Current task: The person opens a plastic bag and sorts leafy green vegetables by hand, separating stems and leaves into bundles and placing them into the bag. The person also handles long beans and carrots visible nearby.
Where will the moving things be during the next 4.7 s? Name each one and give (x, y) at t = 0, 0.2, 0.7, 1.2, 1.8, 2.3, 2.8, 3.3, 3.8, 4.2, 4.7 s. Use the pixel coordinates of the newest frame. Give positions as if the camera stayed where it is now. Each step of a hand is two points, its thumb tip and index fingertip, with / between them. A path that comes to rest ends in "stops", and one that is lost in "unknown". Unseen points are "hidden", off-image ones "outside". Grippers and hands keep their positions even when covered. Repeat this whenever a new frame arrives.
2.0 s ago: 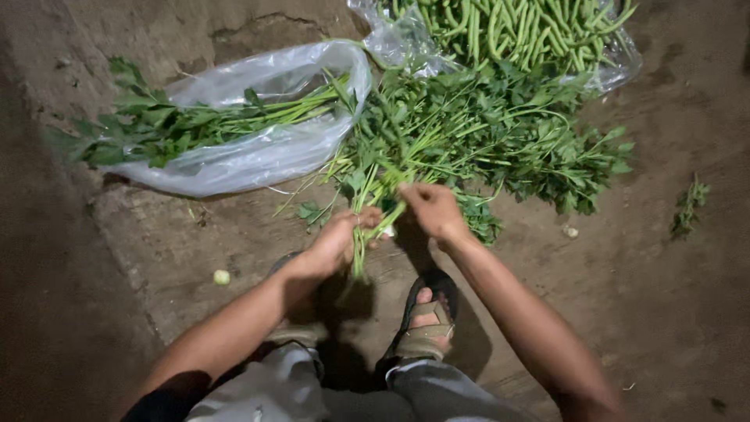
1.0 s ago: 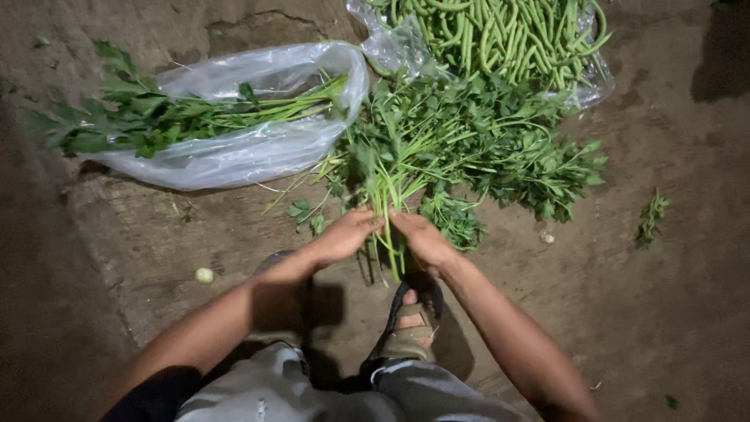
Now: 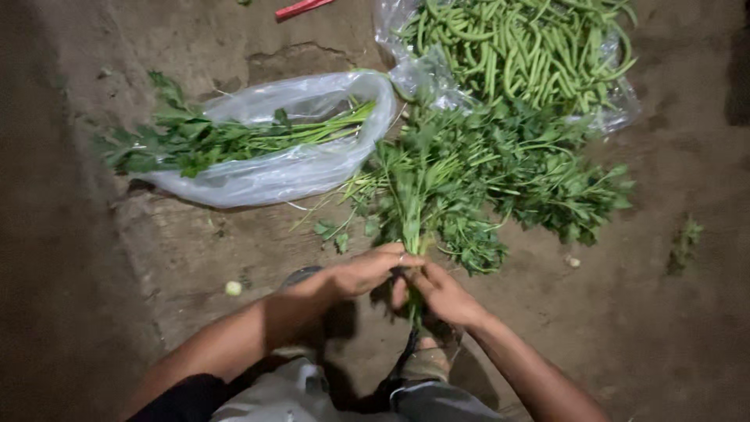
bunch of leafy celery: (412, 211) (491, 224) (492, 20) (278, 135) (269, 134) hidden hidden hidden hidden hidden hidden
bunch of leafy celery: hidden hidden hidden hidden hidden (443, 178) (453, 194) (484, 200) (654, 159) (528, 147) (455, 191)
left hand: (418, 256)/(429, 256) (434, 253)/(444, 234) (355, 233)/(355, 213) (299, 161)/(298, 130) (248, 160)/(250, 145) (397, 221)/(391, 202) (403, 240)/(406, 239) (403, 227)/(404, 195) (429, 225)/(444, 201) (433, 204)/(440, 189) (427, 240)/(443, 247)
right hand: (414, 270)/(400, 263) (524, 267)/(498, 257) (443, 71)/(443, 48) (347, 131)/(331, 109) (472, 151)/(472, 145) (410, 219)/(417, 226) (442, 231)/(425, 230) (466, 227)/(456, 227) (664, 212)/(629, 206) (517, 196)/(512, 208) (446, 257)/(431, 258)

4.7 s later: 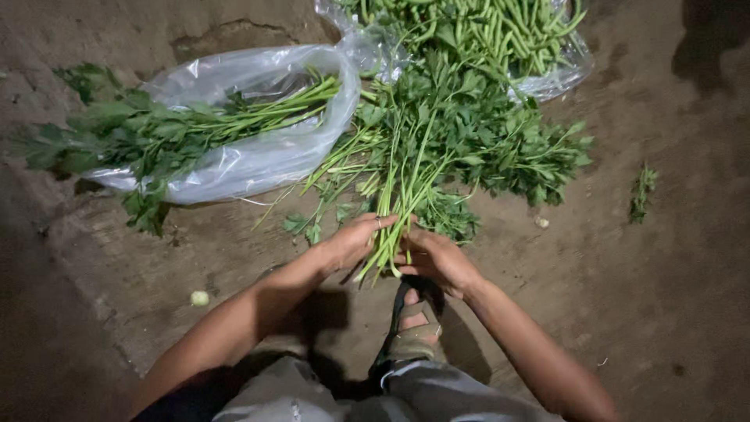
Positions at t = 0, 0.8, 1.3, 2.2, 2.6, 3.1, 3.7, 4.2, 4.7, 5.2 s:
bunch of leafy celery: (416, 164) (413, 173) (420, 173) (452, 34) (197, 114) (205, 117) (205, 117) hidden hidden hidden
bunch of leafy celery: hidden hidden hidden hidden hidden hidden hidden (414, 219) (417, 178) (413, 209)
left hand: (394, 218)/(411, 223) (388, 235)/(406, 244) (393, 259)/(397, 252) (297, 194)/(302, 160) (268, 166)/(276, 123) (274, 153)/(276, 115) (331, 232)/(320, 200) (354, 251)/(353, 238) (357, 224)/(357, 223) (368, 279)/(374, 271)
right hand: (414, 233)/(400, 235) (404, 200)/(385, 212) (384, 230)/(371, 234) (324, 86)/(312, 78) (315, 102)/(301, 87) (365, 154)/(365, 135) (365, 211)/(349, 187) (424, 259)/(417, 244) (424, 203)/(418, 199) (399, 230)/(390, 234)

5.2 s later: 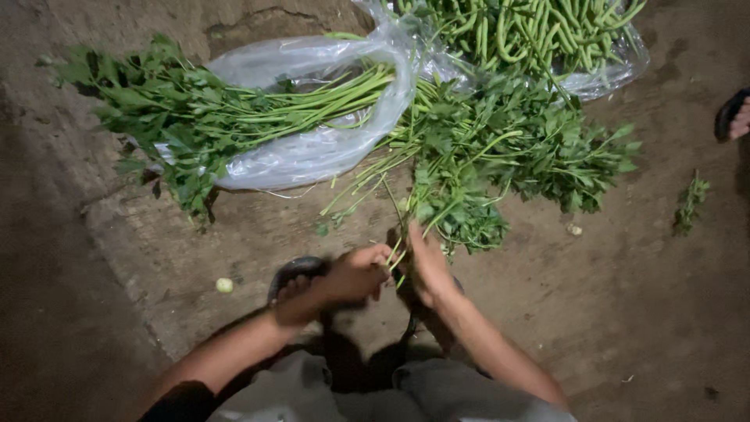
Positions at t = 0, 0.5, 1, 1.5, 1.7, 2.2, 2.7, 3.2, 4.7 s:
bunch of leafy celery: (436, 205) (624, 190) (432, 153) (421, 184) (401, 200) (413, 203) (442, 197) (543, 190) (275, 113)
left hand: (386, 273)/(393, 265) (346, 202)/(334, 184) (347, 228)/(353, 214) (380, 209)/(393, 216) (392, 221)/(409, 234) (401, 256)/(410, 253) (373, 228)/(374, 218) (374, 183)/(379, 157) (348, 176)/(356, 154)
right hand: (420, 226)/(411, 229) (517, 193)/(509, 189) (416, 187)/(441, 179) (393, 241)/(397, 249) (378, 259)/(368, 258) (405, 251)/(396, 267) (419, 235)/(404, 244) (540, 239)/(522, 211) (353, 107)/(332, 89)

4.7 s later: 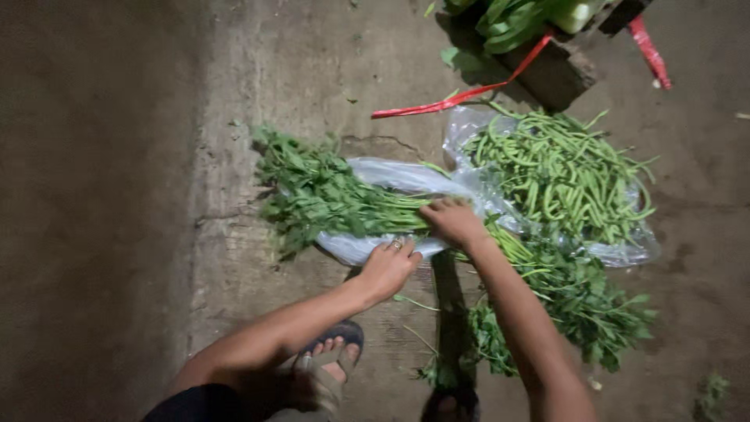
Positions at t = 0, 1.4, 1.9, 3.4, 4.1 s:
bunch of leafy celery: (369, 209) (354, 206) hidden hidden hidden
few leafy celery stalks: hidden hidden hidden (614, 325) (604, 343)
large bunch of leafy celery: (574, 293) (556, 294) (547, 324) (553, 317) (553, 317)
left hand: (403, 273)/(415, 257) (404, 270)/(411, 262) (398, 323)/(405, 310) (481, 265)/(482, 263) (496, 261)/(515, 268)
right hand: (425, 222)/(413, 205) (520, 290)/(532, 249) (542, 357)/(531, 321) (628, 351)/(622, 352) (579, 360)/(570, 356)

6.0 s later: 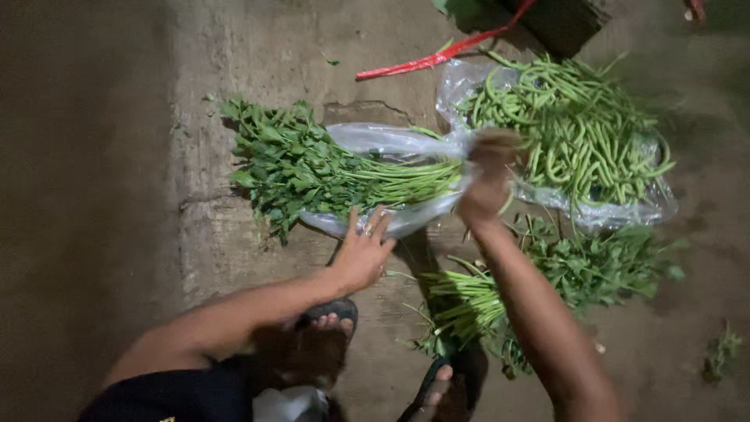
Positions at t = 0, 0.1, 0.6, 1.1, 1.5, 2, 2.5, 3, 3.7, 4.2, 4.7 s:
few leafy celery stalks: (574, 129) (342, 166) (331, 177) hidden hidden hidden hidden hidden hidden hidden hidden
large bunch of leafy celery: (551, 275) (551, 275) (551, 275) (546, 287) (554, 284) (534, 267) (539, 258) stops
bunch of leafy celery: hidden hidden hidden hidden hidden (550, 275) (529, 265) (716, 306) (603, 315) (586, 257) (546, 290)
left hand: (377, 269)/(391, 241) (380, 270)/(392, 240) (387, 217)/(410, 194) (437, 252)/(465, 240) (478, 300)/(483, 296) (442, 277)/(444, 268) (491, 291)/(486, 304) (457, 277)/(459, 287) (479, 294)/(472, 285) (489, 254)/(494, 257) (452, 286)/(459, 291)
right hand: (475, 149)/(483, 126) (415, 182)/(405, 167) (499, 257)/(507, 235) (474, 293)/(478, 302) (498, 292)/(494, 286) (506, 323)/(494, 323) (472, 320)/(454, 318) (609, 319)/(599, 305) (604, 358)/(574, 333) (550, 313)/(524, 298) (547, 336)/(526, 334)

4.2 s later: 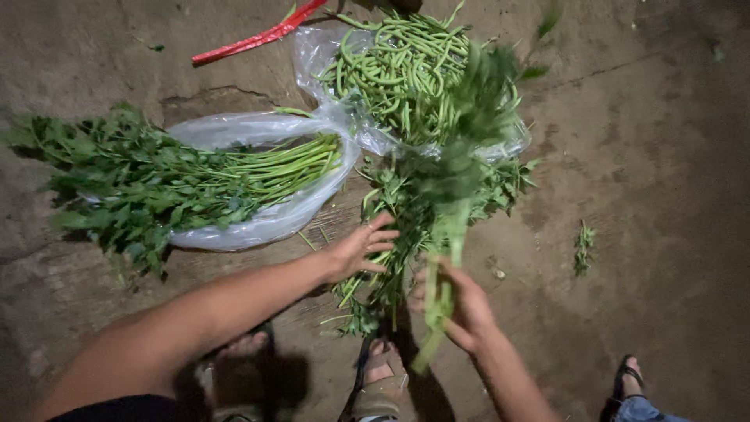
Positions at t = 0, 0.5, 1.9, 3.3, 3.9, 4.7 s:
clear plastic bag: (246, 179) (246, 179) (246, 179) (247, 174) (241, 171) (263, 178)
bunch of leafy celery: (459, 199) (438, 238) (395, 228) (214, 177) (204, 168) (229, 187)
left hand: (384, 219)/(393, 221) (362, 259)/(370, 261) (370, 273)/(379, 275) (111, 215)/(99, 218) (94, 176)/(95, 168) (121, 176)/(118, 170)
right hand: (442, 258)/(419, 252) (447, 278)/(431, 283) (389, 264)/(381, 273) (265, 182)/(218, 160) (345, 127)/(353, 131) (341, 130)/(357, 138)

